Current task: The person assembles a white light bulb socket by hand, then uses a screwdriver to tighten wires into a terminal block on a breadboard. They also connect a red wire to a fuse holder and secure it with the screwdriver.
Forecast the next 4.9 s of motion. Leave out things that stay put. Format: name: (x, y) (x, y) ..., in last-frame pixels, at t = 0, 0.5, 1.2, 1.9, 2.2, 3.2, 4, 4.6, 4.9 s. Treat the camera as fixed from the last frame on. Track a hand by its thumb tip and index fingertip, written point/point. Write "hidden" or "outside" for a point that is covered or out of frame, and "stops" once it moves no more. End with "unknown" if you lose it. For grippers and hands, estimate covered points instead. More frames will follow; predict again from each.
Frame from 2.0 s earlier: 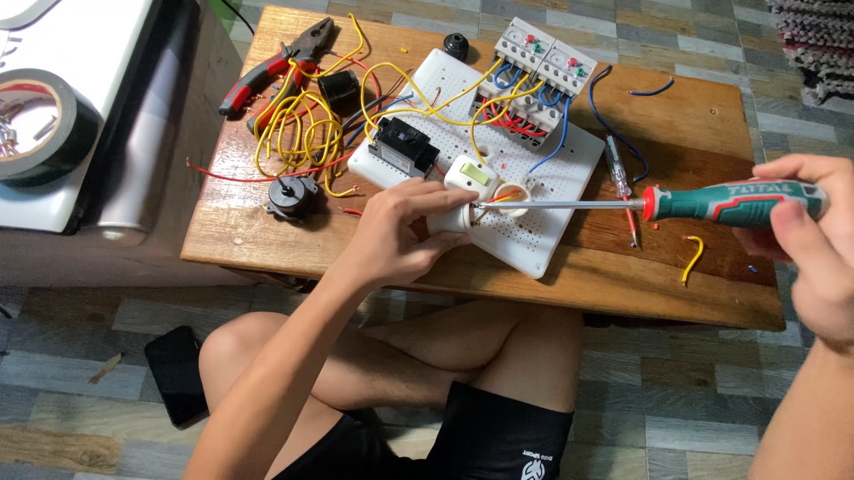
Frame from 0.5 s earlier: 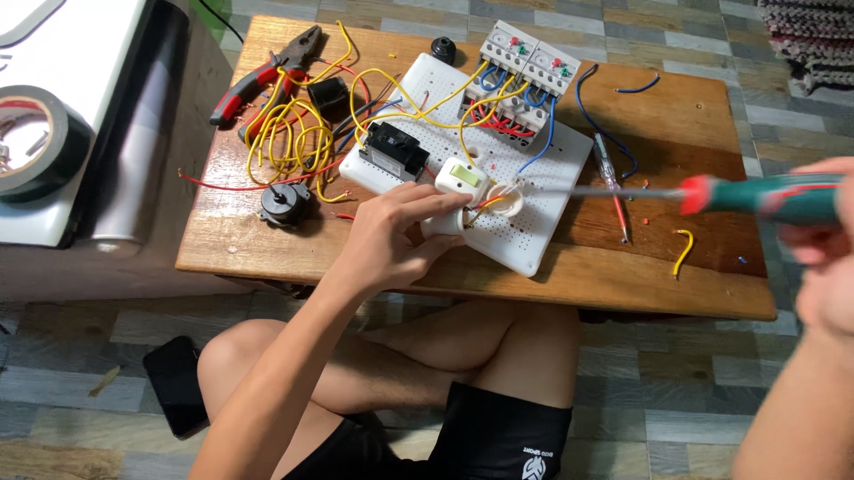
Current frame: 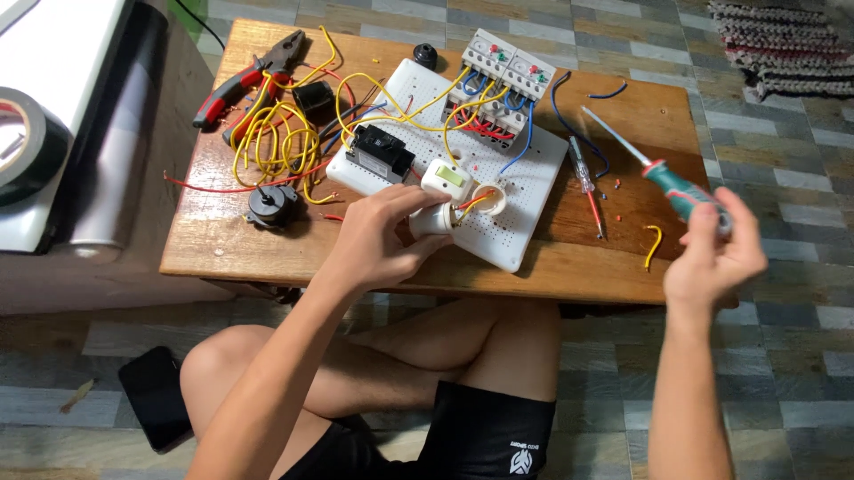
green and red screwdriver: (667, 181) (616, 197) stops
white socket cap ring: (488, 200) (488, 200) (493, 202) (470, 200) (465, 203) (457, 199) (462, 214) (462, 211) (460, 208)
left hand: (450, 241)/(450, 205) (447, 241)/(438, 204) (440, 242)/(441, 201) (446, 228)/(439, 202) (444, 226)/(438, 200) (440, 222)/(429, 197) (448, 238)/(441, 214) (444, 219)/(433, 209) (446, 218)/(433, 206)
right hand: (710, 207)/(721, 191) (620, 232)/(644, 212) (500, 215)/(491, 177) (468, 214)/(474, 183) (462, 215)/(462, 192) (456, 225)/(457, 185) (450, 214)/(452, 199) (450, 222)/(461, 188) (450, 230)/(454, 195)

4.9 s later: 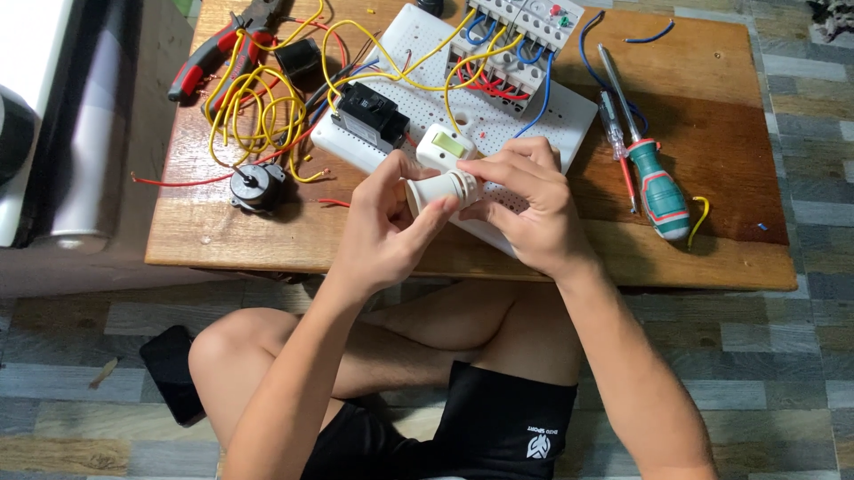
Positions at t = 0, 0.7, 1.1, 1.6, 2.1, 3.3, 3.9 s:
left hand: (450, 198)/(436, 183) (455, 206)/(442, 186) (455, 211)/(437, 195) (447, 203)/(422, 200) (446, 209)/(429, 200) (452, 205)/(437, 196) (456, 217)/(440, 199)
right hand: (456, 210)/(460, 169) (458, 217)/(465, 167) (456, 210)/(460, 174) (478, 180)/(458, 168) (467, 201)/(456, 173) (461, 202)/(456, 174) (462, 219)/(458, 179)

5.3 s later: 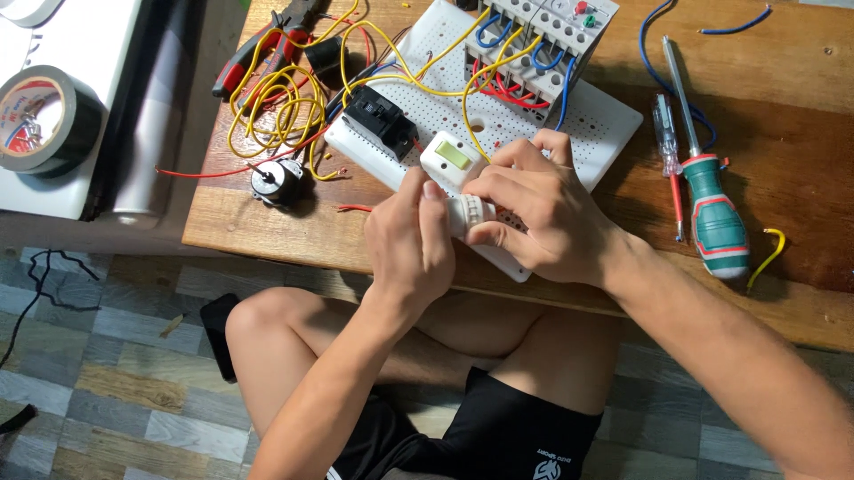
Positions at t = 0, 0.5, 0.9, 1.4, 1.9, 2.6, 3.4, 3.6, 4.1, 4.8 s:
left hand: (429, 189)/(426, 215) (423, 185)/(423, 212) (427, 189)/(423, 215) (434, 190)/(432, 213) (431, 188)/(432, 215) (430, 184)/(431, 213) (431, 184)/(434, 207) (437, 190)/(435, 211) (435, 189)/(434, 214) (443, 201)/(442, 219)
right hand: (467, 237)/(466, 198) (458, 232)/(463, 185) (467, 238)/(468, 191) (464, 242)/(472, 193) (459, 242)/(474, 188) (465, 232)/(478, 186) (456, 232)/(463, 182) (456, 236)/(465, 190) (459, 248)/(460, 183) (470, 246)/(478, 214)

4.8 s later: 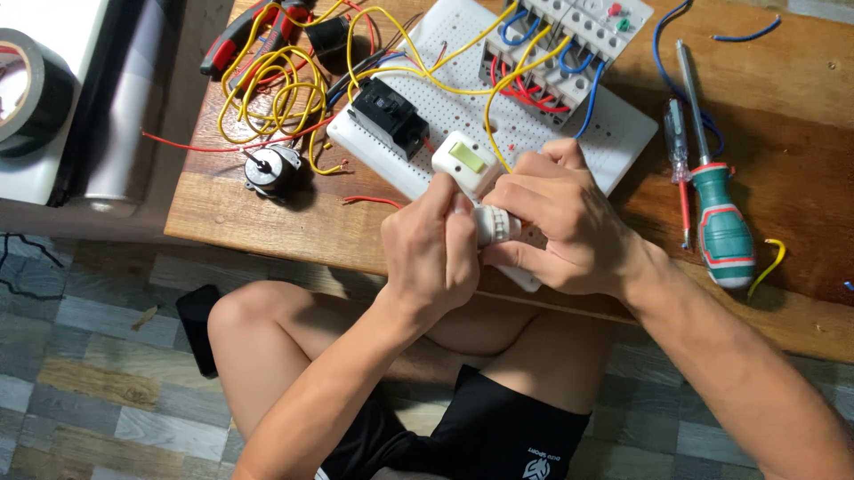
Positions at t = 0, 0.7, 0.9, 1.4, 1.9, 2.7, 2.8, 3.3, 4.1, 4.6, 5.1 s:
white bulb socket body: (482, 224) (477, 222) (479, 224) (477, 218) (479, 221) (467, 219) (461, 228) (485, 258) stops
white socket cap ring: (502, 224) (496, 223) (499, 224) (494, 218) (496, 222) (497, 220) (495, 227) (515, 240) stops
white perforated board with wired components: (491, 135) (491, 135) (491, 135) (491, 135) (491, 135) (491, 135) (491, 135) (491, 135) (491, 161) stops
grey relay terminal block: (563, 48) (563, 48) (563, 48) (563, 48) (563, 48) (563, 48) (563, 48) (567, 48) (547, 52) (549, 55) (548, 37)
left hand: (456, 204)/(453, 223) (452, 197)/(445, 217) (451, 202)/(448, 220) (449, 190)/(446, 215) (450, 191)/(443, 215) (479, 193)/(469, 182) (484, 211)/(467, 185) (446, 170)/(431, 141) outside outside outside
right hand: (483, 254)/(490, 219) (473, 244)/(498, 207) (477, 254)/(496, 216) (476, 244)/(478, 186) (493, 218)/(494, 194) (475, 240)/(490, 189) (483, 257)/(497, 189) (561, 72)/(629, 8) (564, 52)/outside (566, 49)/outside (567, 30)/outside

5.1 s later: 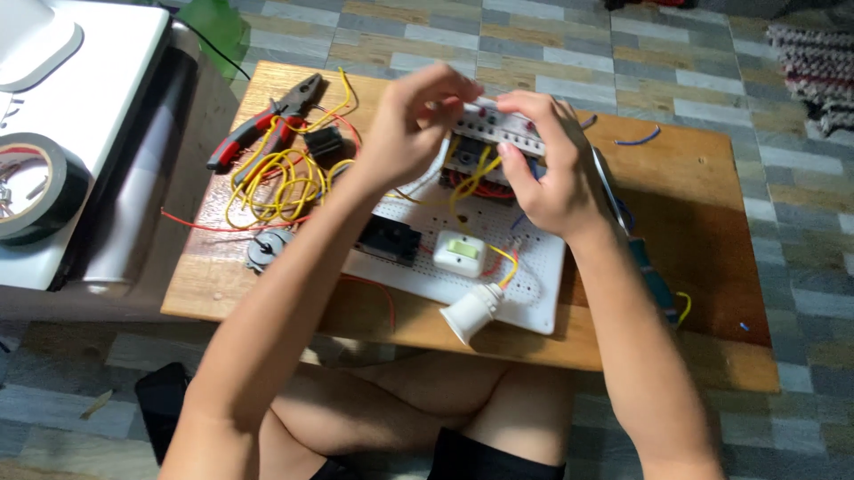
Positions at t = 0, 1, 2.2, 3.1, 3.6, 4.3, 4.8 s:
grey relay terminal block: (494, 147) (471, 144) (474, 141) (470, 142) (472, 143) (482, 148) (483, 152)
left hand: (458, 103)/(477, 102) (458, 111)/(472, 100) (456, 108)/(469, 99) (437, 129)/(454, 96) (454, 135)/(466, 125) (394, 228)/(378, 221) (406, 246)/(372, 216)
right hand: (507, 145)/(501, 110) (488, 141)/(486, 113) (486, 143)/(485, 87) (483, 135)/(476, 113) (488, 137)/(473, 127) (496, 145)/(484, 133) (495, 150)/(485, 133)

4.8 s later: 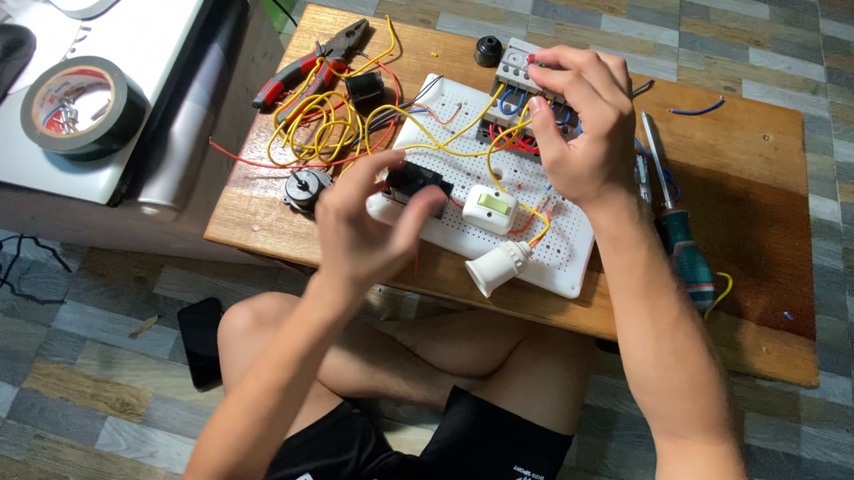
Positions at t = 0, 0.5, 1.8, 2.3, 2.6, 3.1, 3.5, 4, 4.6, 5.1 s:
left hand: (436, 190)/(405, 155) (440, 202)/(403, 162) (417, 176)/(411, 162) (448, 197)/(408, 166) (448, 199)/(421, 176) (448, 200)/(413, 166) (448, 199)/(411, 165) (448, 200)/(411, 164) (454, 200)/(411, 164) (455, 201)/(411, 163)
right hand: (539, 93)/(530, 74) (533, 95)/(524, 75) (534, 95)/(524, 73) (532, 95)/(522, 76) (531, 96)/(522, 76) (498, 209)/(490, 211) (512, 207)/(490, 204) (510, 204)/(483, 201) (504, 207)/(482, 207) (503, 201)/(481, 207)

